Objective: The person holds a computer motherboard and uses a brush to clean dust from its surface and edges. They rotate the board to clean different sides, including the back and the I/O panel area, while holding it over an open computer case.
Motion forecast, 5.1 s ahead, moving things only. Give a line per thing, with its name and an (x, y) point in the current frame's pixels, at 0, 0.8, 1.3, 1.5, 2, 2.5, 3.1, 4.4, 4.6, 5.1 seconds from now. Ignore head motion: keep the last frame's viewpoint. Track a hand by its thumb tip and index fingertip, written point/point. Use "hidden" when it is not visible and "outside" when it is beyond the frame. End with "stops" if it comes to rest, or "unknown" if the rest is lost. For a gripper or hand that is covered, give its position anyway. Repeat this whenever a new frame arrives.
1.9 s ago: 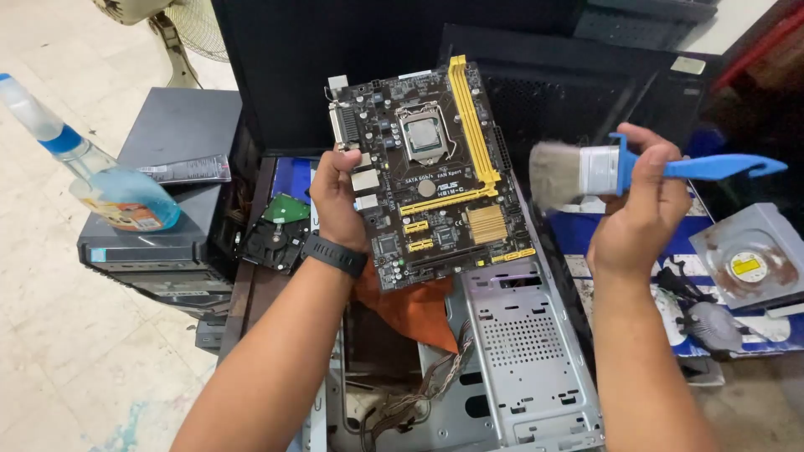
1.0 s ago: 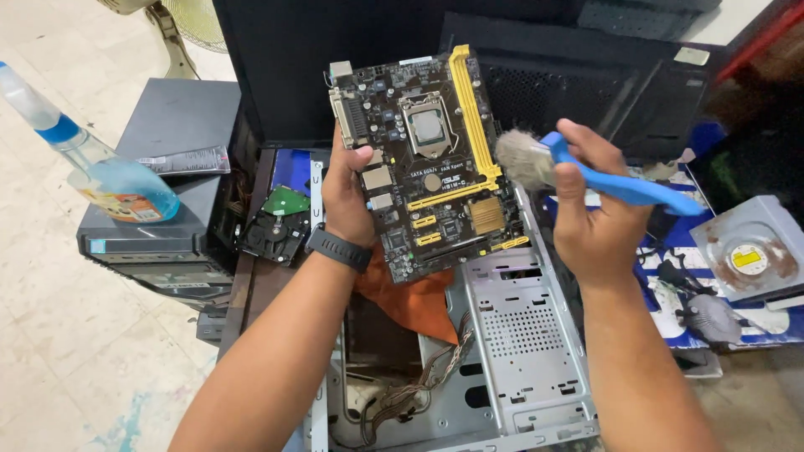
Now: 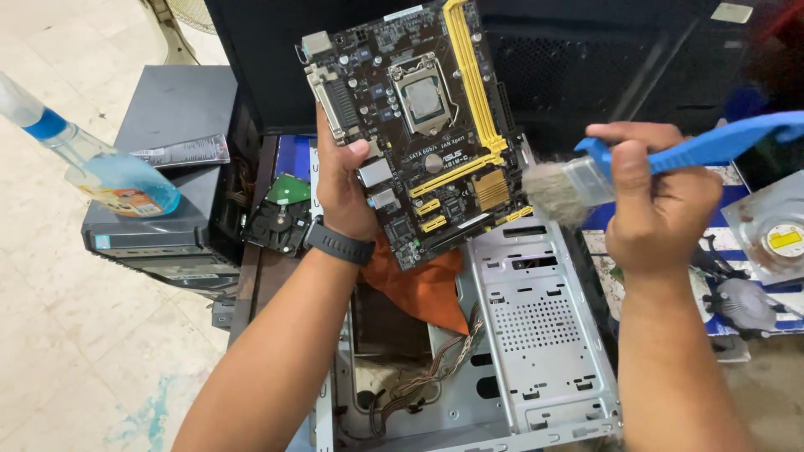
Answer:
black and yellow motherboard: (415, 136) (407, 138) (409, 127) (396, 122) (381, 121) (385, 123) (398, 130) (434, 149) (435, 153) (445, 159)
blue-handled paintbrush: (634, 161) (566, 172) (630, 152) (639, 167) (505, 249) (546, 214) (491, 234) (558, 201) (491, 228) (542, 197)
left hand: (360, 145)/(336, 78) (344, 131)/(328, 86) (330, 133)/(328, 94) (320, 136)/(329, 146) (324, 142)/(335, 143) (322, 130)/(338, 128) (345, 137)/(308, 93) (379, 148)/(368, 76) (388, 153)/(372, 78) (393, 158)/(382, 79)
right hand: (630, 143)/(598, 139) (530, 166)/(537, 139) (602, 133)/(605, 109) (608, 150)/(600, 122) (466, 260)/(452, 221) (516, 222)/(503, 183) (454, 243)/(450, 203) (519, 206)/(516, 167) (453, 233)/(442, 198) (514, 200)/(503, 178)

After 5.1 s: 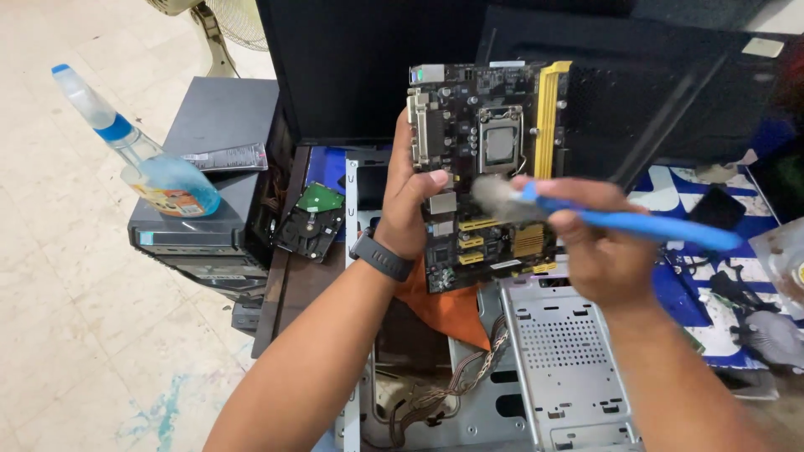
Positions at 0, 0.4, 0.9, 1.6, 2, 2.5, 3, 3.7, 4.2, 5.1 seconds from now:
black and yellow motherboard: (487, 176) (481, 171) (460, 148) (448, 145) (506, 193) (522, 239) (489, 237) (459, 206) (483, 189) (497, 242)
blue-handled paintbrush: (584, 216) (560, 236) (527, 257) (525, 271) (721, 173) (683, 178) (785, 174) (704, 176) (754, 178) (576, 168)
left hand: (440, 172)/(432, 99) (433, 167)/(425, 98) (408, 163)/(367, 108) (394, 161)/(373, 120) (448, 161)/(461, 112) (487, 187)/(515, 162) (431, 174)/(462, 145) (376, 176)/(391, 155) (407, 174)/(411, 171) (470, 195)/(484, 128)
right hand: (557, 217)/(546, 196) (519, 238)/(509, 207) (480, 245)/(468, 225) (479, 265)/(464, 248) (701, 175)/(767, 126) (640, 164)/(652, 129) (796, 148)/(780, 155) (684, 151)/(675, 168) (751, 154)/(737, 143) (528, 159)/(556, 110)

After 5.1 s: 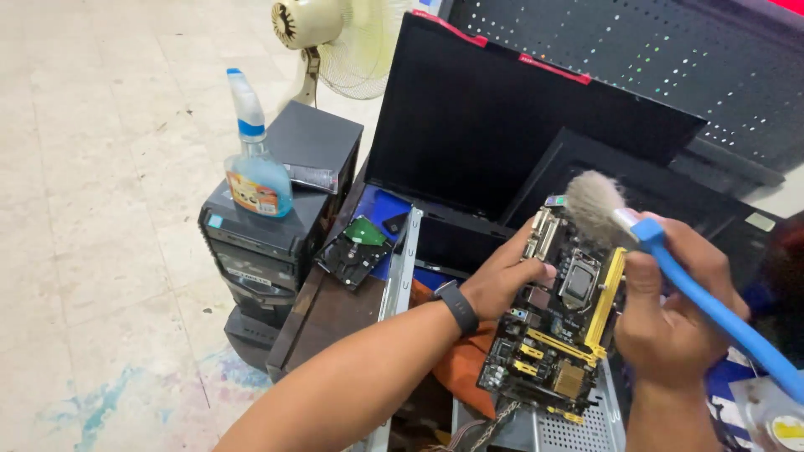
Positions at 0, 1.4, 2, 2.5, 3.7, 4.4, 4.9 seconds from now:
black and yellow motherboard: (560, 311) (602, 276) (582, 244) (585, 248) (584, 257) stops
blue-handled paintbrush: (672, 266) (741, 266) (717, 251) (680, 255) (665, 256) (649, 255) (648, 256)
left hand: (549, 265)/(566, 216) (544, 248)/(542, 205) (571, 267)/(488, 173) (590, 303)/(535, 180) (590, 288)/(546, 189) (589, 282)/(547, 202) (591, 280)/(550, 196)
right hand: (636, 249)/(660, 221) (756, 259)/(747, 230) (740, 263)/(733, 230) (702, 255)/(680, 233) (686, 249)/(659, 232) (667, 246)/(638, 230) (667, 247)/(638, 231)

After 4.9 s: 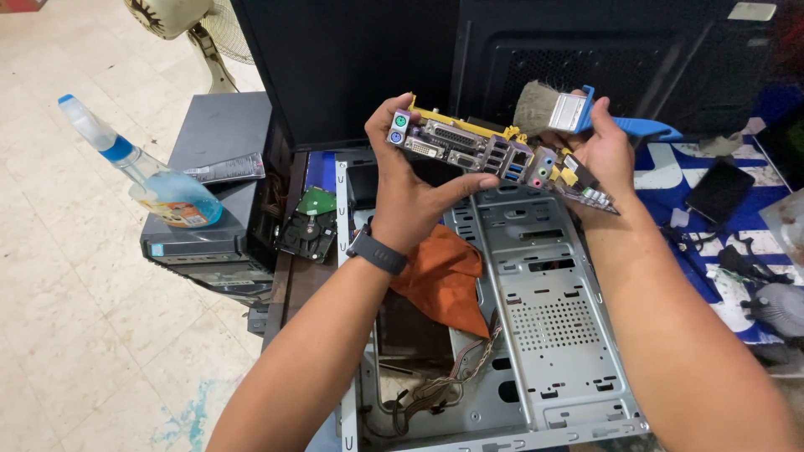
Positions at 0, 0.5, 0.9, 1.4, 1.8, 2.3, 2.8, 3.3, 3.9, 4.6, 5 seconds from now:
black and yellow motherboard: (502, 153) (501, 153) (502, 158) (501, 158) (499, 155) (485, 149) (460, 137) (453, 130) (467, 133) (458, 130) (466, 135)
blue-handled paintbrush: (590, 117) (589, 116) (588, 119) (586, 117) (582, 117) (662, 85) (521, 206) (544, 183) (612, 154) (594, 187) (593, 182)
left hand: (488, 181)/(409, 102) (484, 180)/(405, 101) (484, 189)/(402, 99) (483, 182)/(403, 106) (480, 181)/(401, 105) (475, 177)/(387, 117) (458, 157)/(380, 114) (461, 154)/(384, 112) (467, 163)/(374, 112) (457, 159)/(367, 103) (466, 164)/(377, 104)
right hand: (604, 98)/(573, 91) (601, 98)/(572, 91) (601, 99)/(572, 92) (597, 98)/(568, 91) (595, 98)/(565, 92) (687, 79)/(677, 53) (472, 200)/(468, 160) (498, 172)/(494, 151) (593, 164)/(596, 118) (562, 179)/(562, 143) (567, 182)/(571, 137)

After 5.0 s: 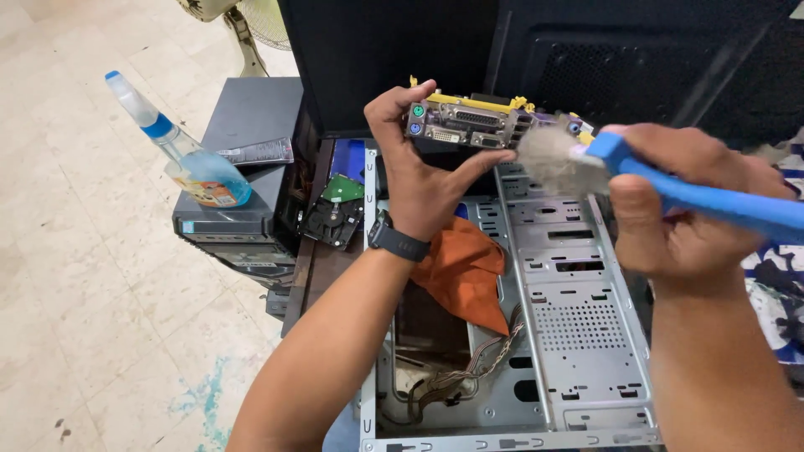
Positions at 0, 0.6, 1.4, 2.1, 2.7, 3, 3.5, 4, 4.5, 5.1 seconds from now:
black and yellow motherboard: (510, 126) (528, 134) (514, 119) (535, 125) (534, 131) (547, 119) (508, 94) (515, 106) (468, 120) (472, 88)
blue-handled paintbrush: (647, 180) (677, 160) (681, 128) (683, 109) (711, 112) (724, 107) (713, 105) (711, 100) (744, 100) (480, 196)
left hand: (506, 155)/(421, 89) (518, 166)/(439, 94) (479, 147)/(392, 89) (478, 143)/(401, 80) (476, 145)/(400, 90) (454, 130)/(388, 68) (431, 116)/(390, 87) (460, 130)/(405, 87) (419, 131)/(412, 123) (438, 124)/(404, 75)
right hand: (620, 178)/(625, 132) (640, 138)/(643, 114) unknown

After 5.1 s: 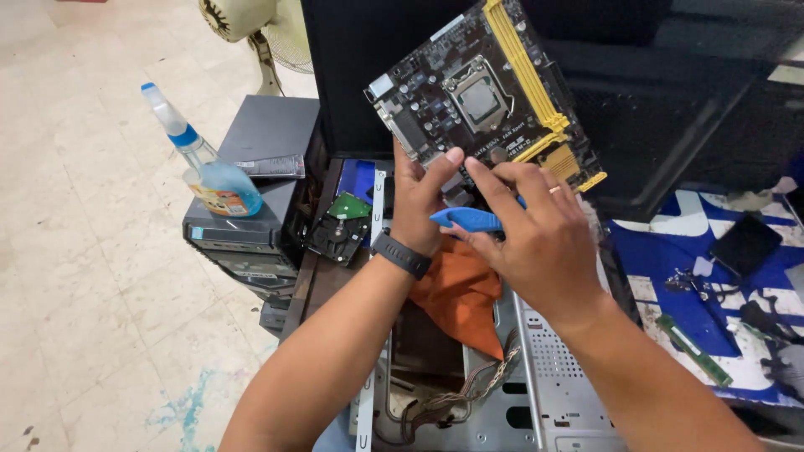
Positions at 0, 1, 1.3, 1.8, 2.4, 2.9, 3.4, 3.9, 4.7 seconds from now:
black and yellow motherboard: (487, 123) (549, 112) (544, 128) (507, 158) (509, 171) (502, 168) (606, 134) (666, 148) (655, 151)
blue-handled paintbrush: (490, 220) (665, 151) (694, 143) (627, 144) (629, 157) (629, 153) (741, 147) (614, 194) hidden
left hand: (455, 152)/(425, 106) (439, 141)/(420, 100) (423, 137)/(470, 115) (397, 145)/(485, 153) (434, 150)/(483, 147) (437, 156)/(477, 155) (385, 146)/(466, 100) (448, 185)/(457, 134) (465, 273)/(467, 264)
right hand: (461, 223)/(475, 164) (597, 158)/(613, 183) (640, 157)/(621, 123) (603, 154)/(585, 176) (601, 152)/(623, 194) (588, 159)/(566, 158) (695, 137)/(638, 88) (706, 133)/(659, 89) (748, 133)/(693, 88)

